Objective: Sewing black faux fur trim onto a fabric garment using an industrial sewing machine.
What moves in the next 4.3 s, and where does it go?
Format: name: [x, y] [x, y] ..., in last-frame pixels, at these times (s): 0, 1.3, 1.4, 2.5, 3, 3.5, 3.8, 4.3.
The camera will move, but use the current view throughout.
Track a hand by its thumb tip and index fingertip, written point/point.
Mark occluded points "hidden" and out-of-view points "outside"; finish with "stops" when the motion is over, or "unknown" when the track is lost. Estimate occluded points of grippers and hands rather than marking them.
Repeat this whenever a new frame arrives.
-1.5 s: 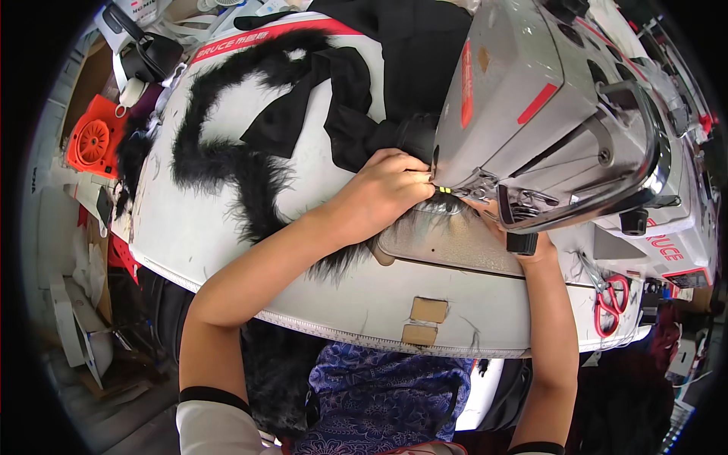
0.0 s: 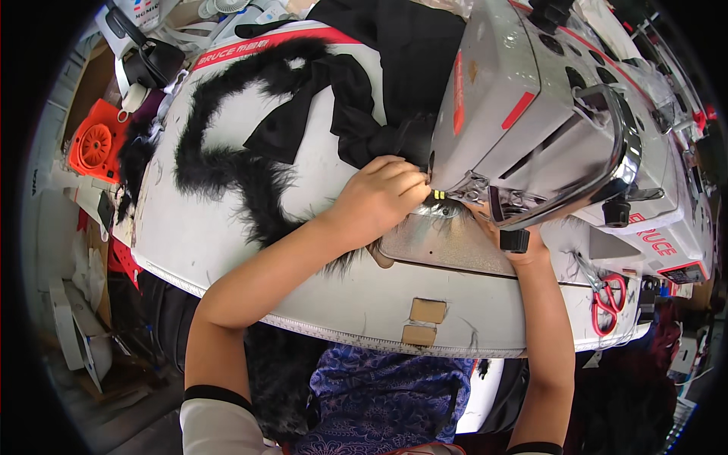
black faux fur trim: [257, 185] [261, 186] [262, 186] [263, 186] [266, 180] stops
left hand: [411, 205]/[423, 193] [408, 222]/[416, 216] [409, 225]/[416, 219] [417, 212]/[422, 204] [412, 204]/[422, 196] stops
right hand: [478, 208]/[470, 181] [481, 216]/[478, 207] [482, 216]/[477, 206] [459, 217]/[460, 211] [472, 212]/[470, 191] [476, 222]/[471, 208] [478, 216]/[471, 201] [468, 213]/[468, 202]

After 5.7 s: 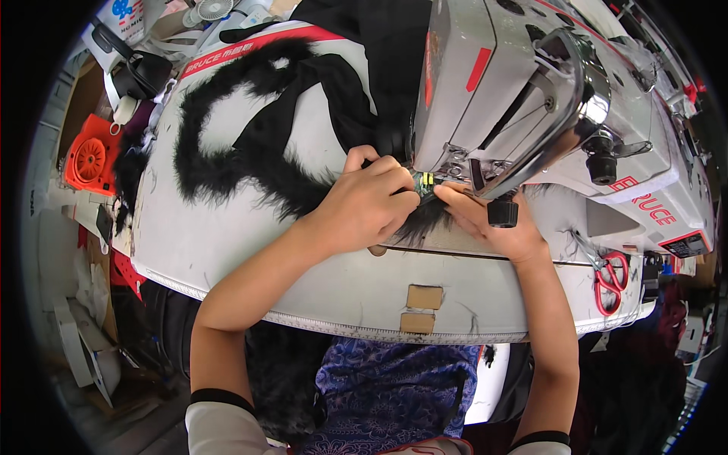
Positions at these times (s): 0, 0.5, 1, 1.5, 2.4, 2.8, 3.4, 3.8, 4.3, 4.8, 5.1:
black faux fur trim: [271, 175] [272, 176] [300, 207] [303, 206] [276, 173] [283, 183] [314, 231] [285, 189] [281, 190] [283, 190] [286, 179]
black fabric garment: [389, 89] [389, 92] [384, 93] [391, 82] [376, 86] [377, 94] [374, 102] [363, 105] [361, 105] [370, 102] [373, 91]
left hand: [401, 207]/[403, 207] [384, 210]/[388, 207] [328, 141]/[348, 124] [342, 102]/[356, 86] [370, 221]/[375, 195] [402, 213]/[407, 197] [359, 149]/[357, 145] [402, 224]/[410, 212] [391, 226]/[408, 214] [386, 238]/[404, 222] [397, 209]/[412, 197]
right hand: [452, 205]/[459, 213] [447, 205]/[446, 208] [446, 215]/[445, 203] [419, 216]/[417, 203] [422, 222]/[411, 210] [463, 208]/[451, 189] [451, 211]/[444, 198] [451, 209]/[443, 195] [464, 205]/[453, 190] [450, 218]/[433, 204] [453, 199]/[456, 200]

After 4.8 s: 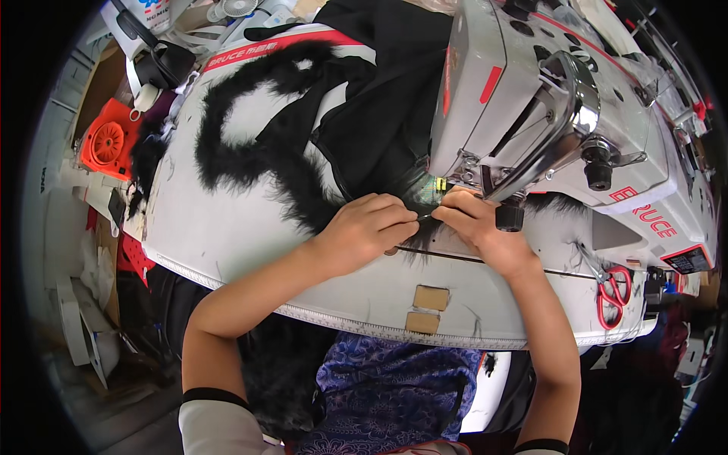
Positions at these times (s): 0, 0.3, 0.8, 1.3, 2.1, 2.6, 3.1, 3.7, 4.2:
black faux fur trim: [298, 188] [301, 177] [310, 170] [301, 175] [308, 171] [308, 169] [299, 167] stops
black fabric garment: [387, 108] [390, 97] [403, 93] [392, 96] [396, 98] [397, 97] [393, 105] [393, 106] [393, 95]
left hand: [396, 240]/[414, 225] [408, 213]/[422, 202] [423, 194]/[436, 189] [416, 199]/[429, 189] [421, 206]/[422, 198] [421, 210]/[421, 203] [408, 228]/[414, 220] [407, 220]/[419, 211] [412, 193]/[421, 185]
right hand: [458, 224]/[443, 210] [462, 206]/[465, 207] [502, 207]/[483, 202] [475, 217]/[473, 196] [491, 216]/[483, 201] [490, 211]/[481, 198] [461, 223]/[455, 214] [462, 221]/[455, 212] [473, 209]/[478, 203]

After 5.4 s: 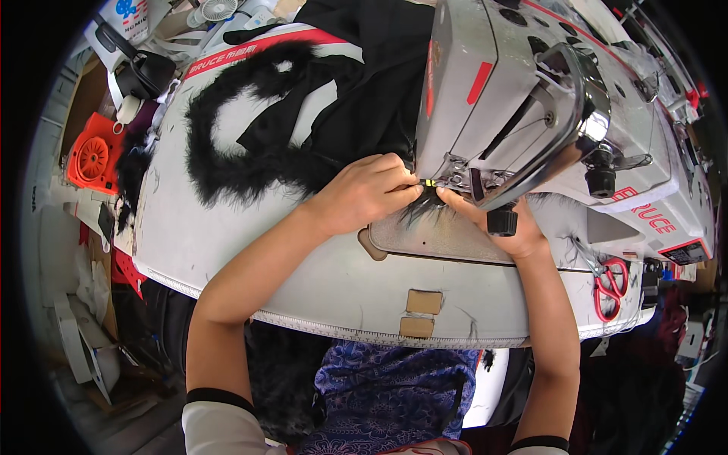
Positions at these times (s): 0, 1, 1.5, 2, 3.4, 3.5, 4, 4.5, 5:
black faux fur trim: [281, 167] [280, 166] [277, 167] [280, 166] [276, 180] [273, 180] [271, 179] stops
left hand: [399, 201]/[414, 191] [397, 196]/[417, 184] [396, 195]/[415, 184] [399, 187]/[406, 179] [393, 222]/[414, 210] [395, 223]/[415, 212] [399, 232]/[409, 220] [383, 247]/[409, 226] [397, 207]/[415, 190]
right hand: [451, 208]/[457, 194] [469, 208]/[454, 193] [476, 209]/[455, 192] [471, 206]/[468, 193] [455, 222]/[447, 211] [455, 220]/[448, 209] [448, 218]/[444, 207] [468, 234]/[436, 219] [464, 208]/[453, 194]

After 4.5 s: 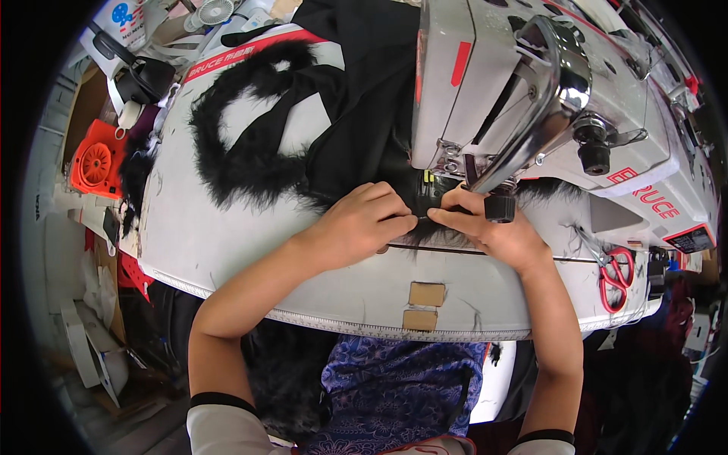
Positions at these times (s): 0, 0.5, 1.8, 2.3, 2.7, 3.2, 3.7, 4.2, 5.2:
black fabric garment: [369, 93] [374, 85] [381, 81] [383, 82] [383, 82] [386, 79] [388, 68] [394, 71] [392, 78]
left hand: [384, 240]/[410, 219] [397, 200]/[415, 182] [400, 197]/[413, 188] [408, 197]/[413, 184] [415, 198]/[419, 185] [393, 199]/[411, 185] [382, 152]/[393, 138] [387, 184]/[402, 165] [404, 196]/[419, 189]
right hand: [469, 226]/[437, 211] [465, 200]/[453, 187] [467, 196]/[454, 185] [469, 205]/[449, 185] [453, 202]/[447, 183] [474, 194]/[484, 187] [469, 212]/[467, 190] [467, 207]/[494, 184] [463, 207]/[453, 197]

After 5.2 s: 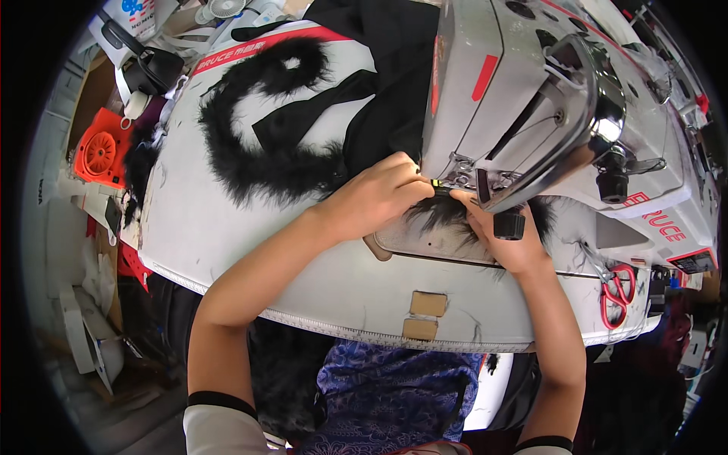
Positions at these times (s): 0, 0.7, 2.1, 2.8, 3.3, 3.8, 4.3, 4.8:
left hand: [407, 203]/[423, 197] [409, 195]/[420, 186] [406, 194]/[416, 187] [400, 199]/[412, 191] [408, 192]/[422, 181] [406, 202]/[418, 191] [405, 196]/[418, 186] [414, 206]/[423, 189]
right hand: [467, 216]/[457, 205] [458, 202]/[465, 195] [475, 209]/[465, 193] [489, 206]/[486, 205] [476, 209]/[465, 196] [471, 204]/[458, 186] [470, 203]/[465, 185] [473, 208]/[459, 195]

